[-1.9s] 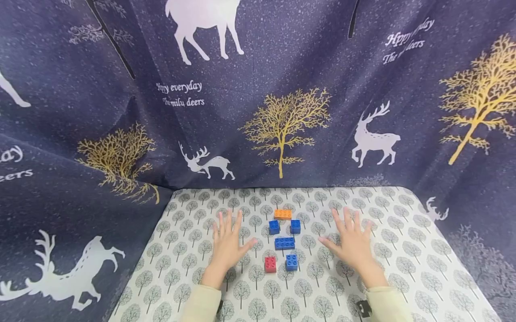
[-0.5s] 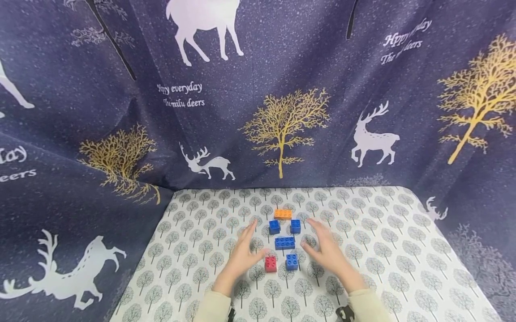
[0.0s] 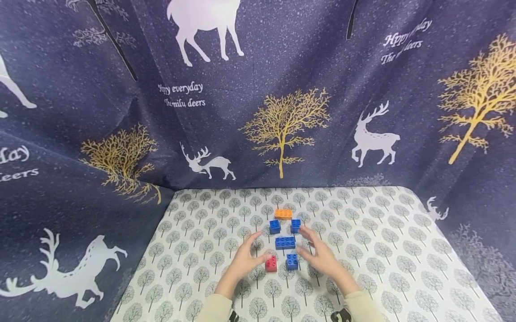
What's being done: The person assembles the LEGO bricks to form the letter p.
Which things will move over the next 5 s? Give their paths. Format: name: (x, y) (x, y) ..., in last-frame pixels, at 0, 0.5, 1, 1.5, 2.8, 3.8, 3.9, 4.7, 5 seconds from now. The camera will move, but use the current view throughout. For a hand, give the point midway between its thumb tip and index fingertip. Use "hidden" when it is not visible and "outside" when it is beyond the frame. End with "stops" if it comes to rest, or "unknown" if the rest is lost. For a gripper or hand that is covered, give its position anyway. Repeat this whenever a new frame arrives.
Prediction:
red LEGO brick: (271, 264) (271, 264) (271, 264) (272, 263) (271, 263) (269, 261) (269, 260) (277, 254) (282, 256)
left hand: (265, 244) (267, 253) (269, 258) (270, 262) (270, 264) (268, 261) (268, 260) (276, 253) (280, 256)
right hand: (298, 239) (295, 250) (293, 256) (293, 259) (293, 259) (287, 261) stops

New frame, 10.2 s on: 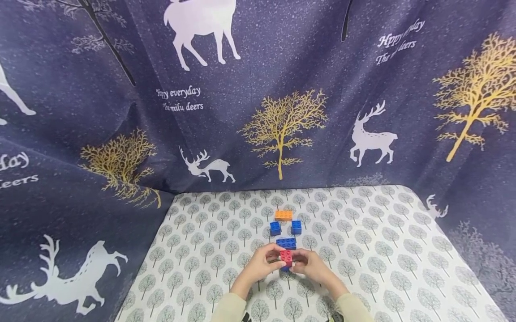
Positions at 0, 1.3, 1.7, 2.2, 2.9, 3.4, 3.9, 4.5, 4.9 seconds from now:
right hand: (289, 264) (288, 263) (292, 258) (293, 242) (287, 242) (287, 244) (288, 243) (290, 238) (293, 238)

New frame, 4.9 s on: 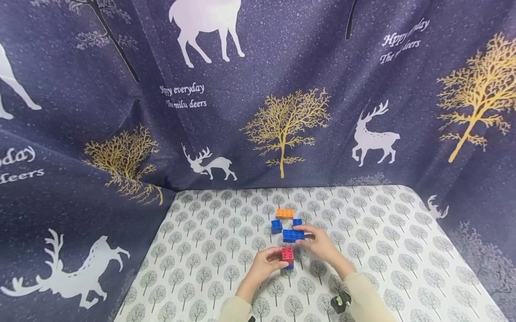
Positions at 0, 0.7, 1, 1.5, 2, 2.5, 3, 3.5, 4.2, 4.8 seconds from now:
long blue LEGO brick: (293, 235) (295, 246) stops
right hand: (294, 236) (295, 247) (294, 250) (292, 251) stops

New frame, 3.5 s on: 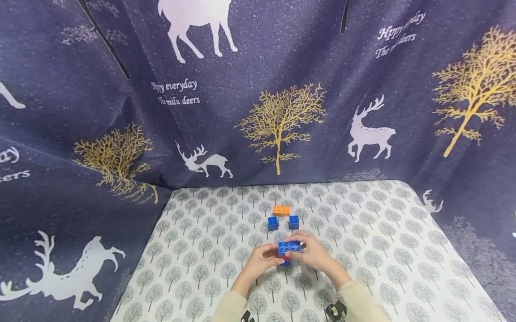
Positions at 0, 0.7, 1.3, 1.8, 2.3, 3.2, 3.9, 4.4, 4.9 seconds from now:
right hand: (284, 249) (283, 249) (284, 248) (289, 233) (288, 216) (272, 216) (269, 222) (271, 222) (274, 218)

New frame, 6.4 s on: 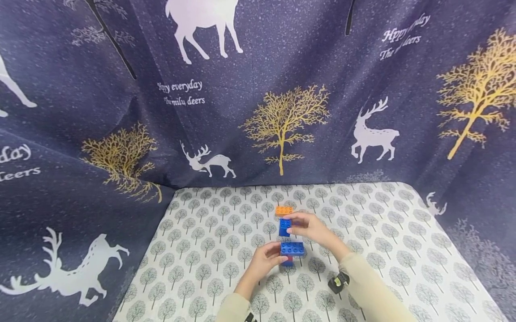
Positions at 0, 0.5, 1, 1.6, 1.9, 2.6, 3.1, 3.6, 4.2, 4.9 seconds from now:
small square blue LEGO brick: (285, 227) (288, 234) (289, 241) stops
right hand: (285, 225) (288, 233) (289, 240) (287, 242) (287, 242) (286, 243) (286, 243) (287, 243) (287, 241) (300, 217)

